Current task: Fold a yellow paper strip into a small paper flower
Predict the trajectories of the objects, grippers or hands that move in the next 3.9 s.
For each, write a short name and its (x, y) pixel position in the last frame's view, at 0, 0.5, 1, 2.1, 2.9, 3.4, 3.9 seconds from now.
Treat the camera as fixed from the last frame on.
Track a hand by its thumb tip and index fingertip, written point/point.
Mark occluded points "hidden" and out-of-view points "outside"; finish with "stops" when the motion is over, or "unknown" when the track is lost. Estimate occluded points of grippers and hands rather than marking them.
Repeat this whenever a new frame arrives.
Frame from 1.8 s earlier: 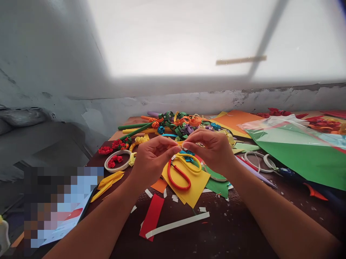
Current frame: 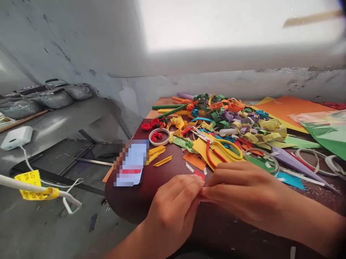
small folded yellow paper piece: (199, 165) (154, 205) (170, 177) hidden hidden hidden hidden
folded yellow paper strip: (163, 161) (160, 165) (161, 169) (173, 170) (135, 194) (142, 200) (144, 200)
folded yellow paper strip: (154, 156) (154, 156) (154, 156) (154, 156) (154, 156) (154, 164) (157, 162)
left hand: (194, 194)/(209, 189) (153, 212)/(158, 207) (167, 172)/(169, 170) (175, 174)/(180, 168) (134, 196)/(136, 193) (144, 200)/(148, 198) (145, 200)/(149, 199)
right hand: (209, 198)/(209, 208) (167, 160)/(168, 164) (178, 177)/(172, 178) (174, 176)/(178, 168) (157, 156)/(158, 159) (163, 157)/(160, 157) (160, 155)/(156, 151)

